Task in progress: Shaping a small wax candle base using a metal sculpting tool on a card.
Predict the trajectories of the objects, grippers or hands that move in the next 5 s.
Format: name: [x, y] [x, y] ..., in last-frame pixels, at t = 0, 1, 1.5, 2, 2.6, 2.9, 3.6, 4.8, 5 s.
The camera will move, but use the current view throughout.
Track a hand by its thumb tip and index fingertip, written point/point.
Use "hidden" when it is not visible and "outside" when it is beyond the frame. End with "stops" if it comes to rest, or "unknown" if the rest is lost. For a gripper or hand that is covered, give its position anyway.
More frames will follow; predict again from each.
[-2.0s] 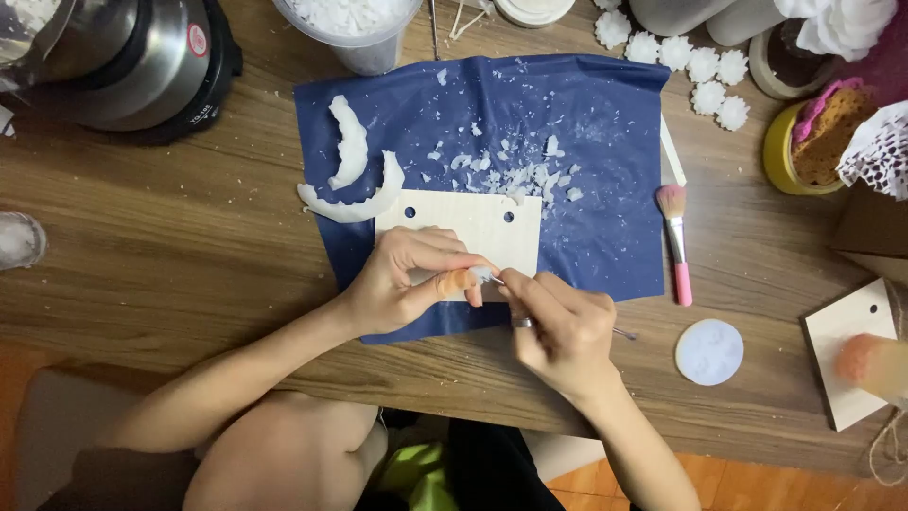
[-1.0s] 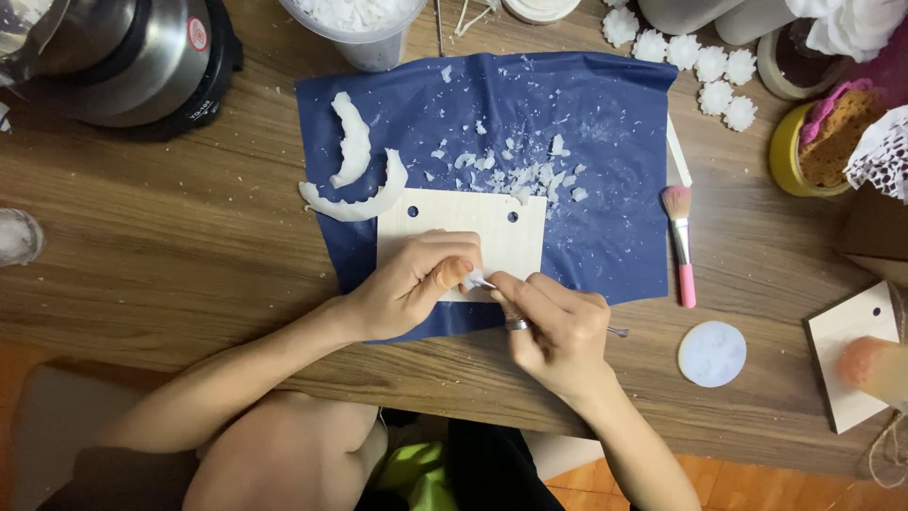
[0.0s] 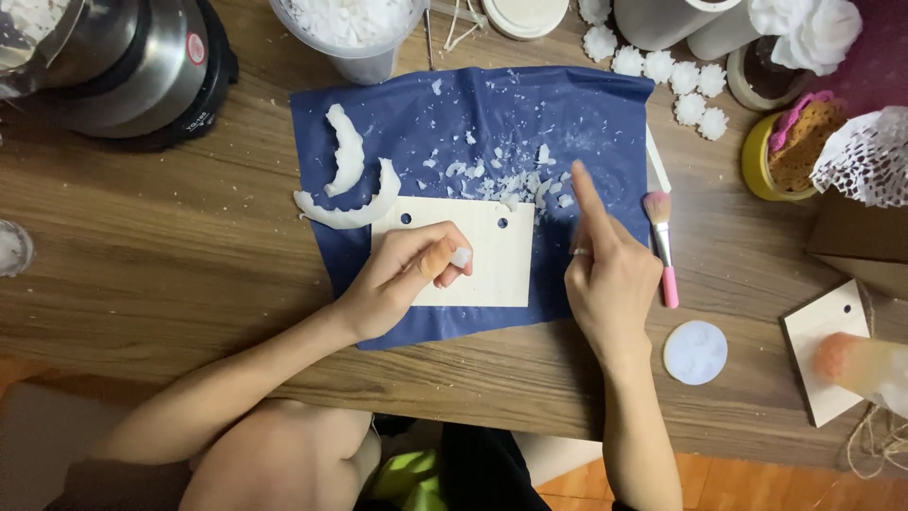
thin metal sculpting tool: [607, 273] [610, 267] [555, 292] [548, 295] [522, 301] [516, 305] [506, 322] [553, 268] [538, 291]
small white wax piece: [461, 257] [468, 249] [468, 252] [467, 257] [448, 243] [449, 242] [455, 247] [447, 233] [463, 244]
left hand: [453, 239]/[463, 277] [474, 264]/[471, 239] [452, 235]/[448, 237] [456, 253]/[448, 251] [444, 244]/[429, 257] [437, 237]/[423, 253] [449, 254]/[437, 258] [439, 245]/[445, 225] [453, 231]/[449, 238]
right hand: [597, 242]/[575, 170] [572, 225]/[567, 227] [517, 274]/[498, 265] [514, 285]/[488, 268] [509, 300]/[475, 257] [521, 309]/[471, 254] [494, 302]/[469, 249] [530, 268]/[500, 239] [522, 284]/[504, 273]

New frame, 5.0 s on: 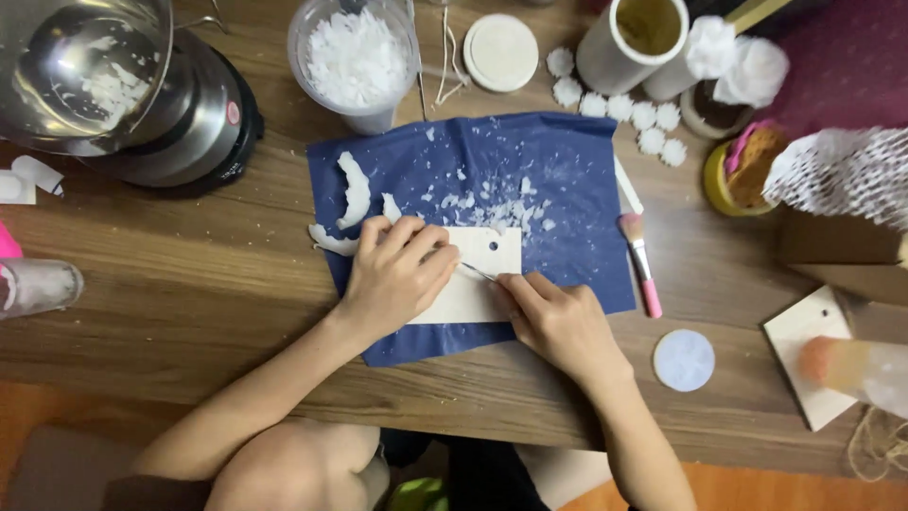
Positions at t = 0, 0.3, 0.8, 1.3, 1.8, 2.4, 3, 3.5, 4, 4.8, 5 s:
thin metal sculpting tool: [531, 302] [519, 302] [512, 315] [512, 314] [519, 305] [540, 296] [553, 272] [547, 272] [548, 279] [522, 310] [523, 315]
small white wax piece: [461, 263] [459, 257] [456, 258] [455, 257] [454, 255] [454, 252] [460, 241] [460, 245] [454, 252] [445, 264] [443, 265]
left hand: [451, 252]/[448, 258] [450, 248]/[442, 265] [446, 249]/[440, 264] [446, 255]/[440, 265] [445, 256]/[444, 264] [448, 252]/[445, 260] [453, 251]/[455, 249] [449, 242]/[456, 238] [429, 243]/[460, 197] [434, 265]/[432, 275] [433, 269]/[432, 275]
right hand: [515, 297]/[498, 287] [513, 297]/[492, 277] [500, 303]/[485, 273] [494, 306]/[488, 267] [504, 290]/[485, 261] [508, 276]/[494, 268] [522, 260]/[500, 247] [515, 261]/[491, 246] [506, 271]/[496, 251] [487, 300]/[466, 286] [492, 300]/[469, 281]

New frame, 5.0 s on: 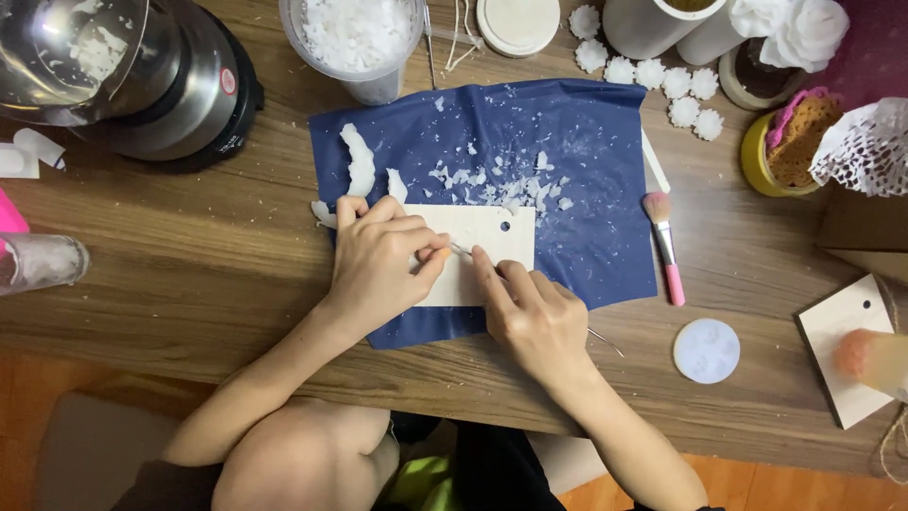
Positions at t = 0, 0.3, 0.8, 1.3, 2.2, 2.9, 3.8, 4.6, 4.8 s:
thin metal sculpting tool: [536, 298] [530, 297] [535, 300] [518, 296] [546, 281] [557, 276] [550, 292] [513, 328] [509, 331]
left hand: [442, 248]/[441, 254] [443, 247]/[442, 253] [439, 245]/[448, 248] [444, 257]/[446, 244] [443, 244]/[452, 250] [456, 241]/[452, 245] [463, 240]/[453, 249] [459, 248]/[447, 249] [456, 250]/[447, 249]
right hand: [504, 281]/[479, 261] [505, 287]/[483, 256] [503, 296]/[487, 274] [490, 285]/[474, 266] [517, 277]/[484, 261] [523, 265]/[501, 257] [524, 291]/[493, 262] [479, 289]/[478, 263] [477, 285]/[475, 261]

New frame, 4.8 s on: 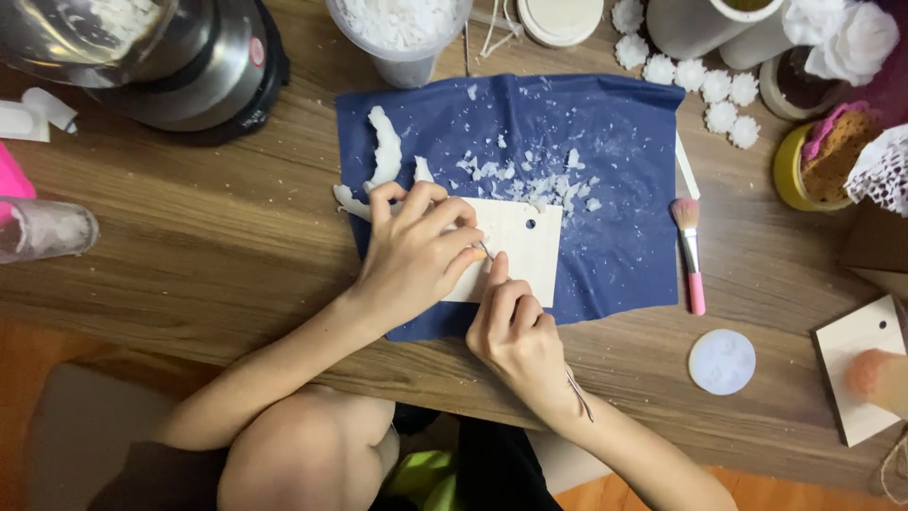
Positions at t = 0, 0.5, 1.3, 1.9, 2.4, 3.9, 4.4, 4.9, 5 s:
thin metal sculpting tool: [535, 331] [539, 328] [586, 279] [582, 278] [563, 308] [577, 297] [552, 322] [568, 299] [578, 296]
right hand: [504, 282]/[504, 257] [509, 285]/[503, 254] [558, 278]/[528, 253] [552, 280]/[521, 254] [528, 287]/[512, 260] [550, 289]/[522, 254] [522, 289]/[515, 255] [544, 292]/[523, 248] [553, 288]/[530, 245]

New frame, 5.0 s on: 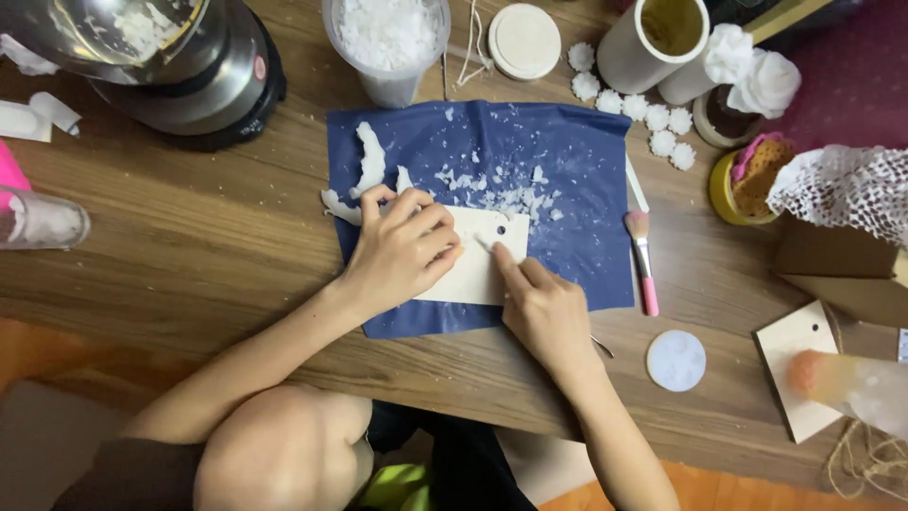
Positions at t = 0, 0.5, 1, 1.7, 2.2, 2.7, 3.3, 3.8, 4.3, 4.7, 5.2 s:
thin metal sculpting tool: [542, 295] [520, 302] [537, 288] [515, 300] [515, 300] [515, 305] [516, 310] [527, 293] stops
small white wax piece: [463, 241] [465, 241] [454, 235] [438, 254] [439, 250] [440, 249] [444, 250] stops
left hand: [457, 238]/[444, 249] [462, 239]/[450, 250] [443, 235]/[445, 228] [432, 261]/[430, 252] [435, 247]/[426, 251] [440, 245]/[428, 254] [445, 244]/[430, 254] [444, 241]/[434, 250] [450, 243]/[436, 252] [451, 253]/[438, 248] [445, 243]/[440, 249]
right hand: [520, 289]/[498, 249] [504, 296]/[484, 252] [518, 278]/[496, 234] [487, 304]/[476, 284] [491, 300]/[487, 298] [488, 300]/[480, 295] [487, 301]/[476, 294] [496, 279]/[495, 294] [502, 279]/[498, 294] [503, 291]/[492, 296] [501, 293]/[493, 299]

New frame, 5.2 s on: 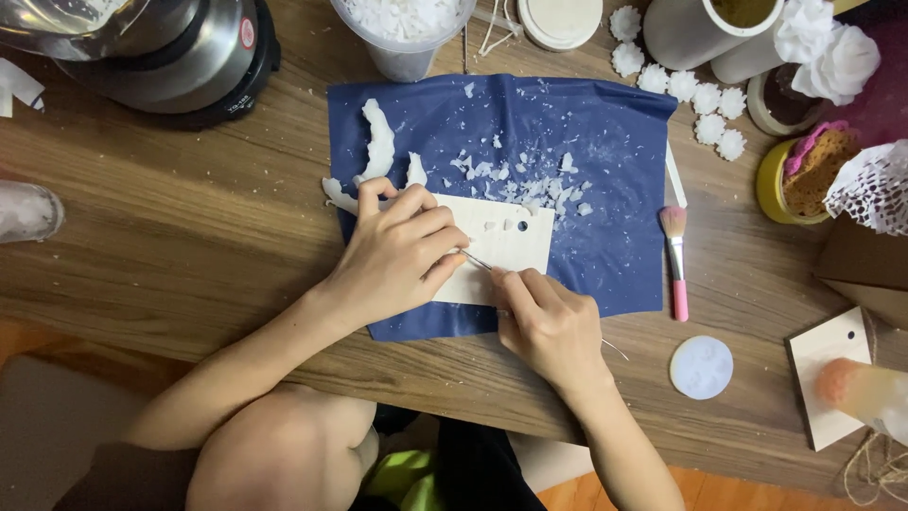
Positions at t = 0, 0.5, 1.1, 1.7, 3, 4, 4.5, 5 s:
thin metal sculpting tool: [545, 304] [543, 304] [542, 312] [600, 266] [575, 280] [604, 266] [586, 263] [580, 271]
left hand: [461, 244]/[455, 250] [461, 246]/[453, 252] [465, 251]/[458, 250] [461, 228]/[464, 221] [462, 264]/[473, 257] [481, 252]/[492, 231] [476, 249]/[493, 229] [458, 217]/[463, 207]
right hand: [520, 299]/[511, 305] [520, 298]/[502, 294] [514, 294]/[498, 286] [579, 250]/[567, 257] [525, 282]/[524, 279] [565, 237]/[553, 229] [548, 244]/[536, 235] [548, 255]/[528, 222]

